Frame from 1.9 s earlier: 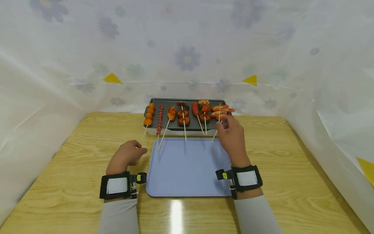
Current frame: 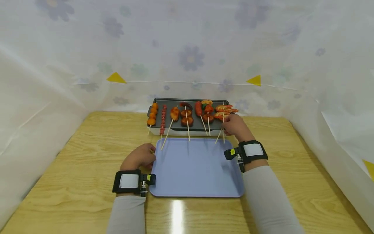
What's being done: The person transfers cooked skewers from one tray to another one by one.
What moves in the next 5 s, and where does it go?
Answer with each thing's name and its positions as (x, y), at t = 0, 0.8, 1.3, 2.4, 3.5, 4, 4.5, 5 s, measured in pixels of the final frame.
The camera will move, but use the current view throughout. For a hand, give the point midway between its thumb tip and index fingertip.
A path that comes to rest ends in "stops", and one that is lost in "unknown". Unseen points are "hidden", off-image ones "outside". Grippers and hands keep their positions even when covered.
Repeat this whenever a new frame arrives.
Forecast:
shrimp skewer: (223, 115) (224, 111) (229, 112) (236, 143) (227, 155) stops
right hand: (224, 125) (228, 125) (232, 132) (245, 163) (236, 170) (232, 154) (229, 136) (230, 132)

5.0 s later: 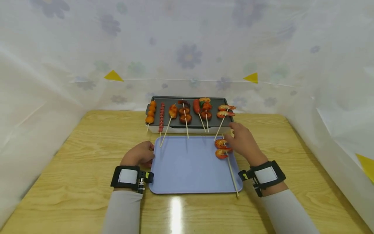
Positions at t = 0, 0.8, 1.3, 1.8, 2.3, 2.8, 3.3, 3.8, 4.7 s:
shrimp skewer: (225, 114) (225, 114) (224, 114) (223, 115) (224, 115) (226, 115) (225, 115) (225, 119) (225, 141)
right hand: (228, 130) (224, 124) (225, 125) (229, 124) (230, 125) (231, 124) (232, 126) (231, 130) (232, 154)

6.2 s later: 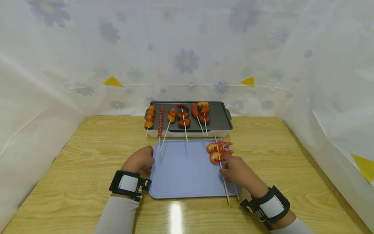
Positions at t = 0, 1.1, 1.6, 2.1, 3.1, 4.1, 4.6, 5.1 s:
mixed vegetable and mushroom skewer: (205, 118) (205, 118) (205, 118) (204, 118) (205, 117) (214, 120) (217, 130) (219, 148)
right hand: (223, 167) (216, 148) (212, 124) (207, 127) (209, 128) (217, 135) (221, 147) (225, 165)

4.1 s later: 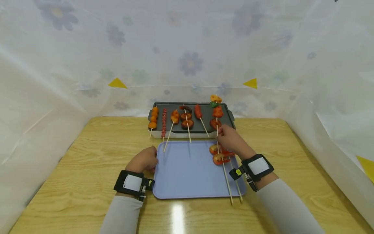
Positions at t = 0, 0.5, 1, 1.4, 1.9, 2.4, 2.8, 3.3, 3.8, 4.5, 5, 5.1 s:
mixed vegetable and mushroom skewer: (217, 121) (220, 131) (222, 148) (221, 156) (216, 162) (211, 164) stops
right hand: (219, 136) (224, 147) (228, 166) (228, 176) (224, 179) (221, 179) (217, 180) (214, 181) (217, 168) (217, 145) (210, 126) (207, 126)

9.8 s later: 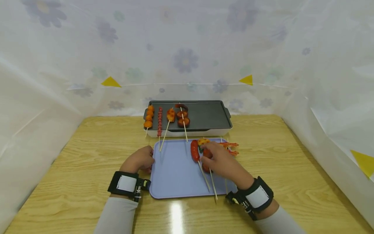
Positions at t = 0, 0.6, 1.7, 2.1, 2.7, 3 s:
left hand: (154, 160) (154, 160) (155, 159) (155, 159) (147, 139) (168, 117)
right hand: (202, 153) (240, 139) (232, 156) stops

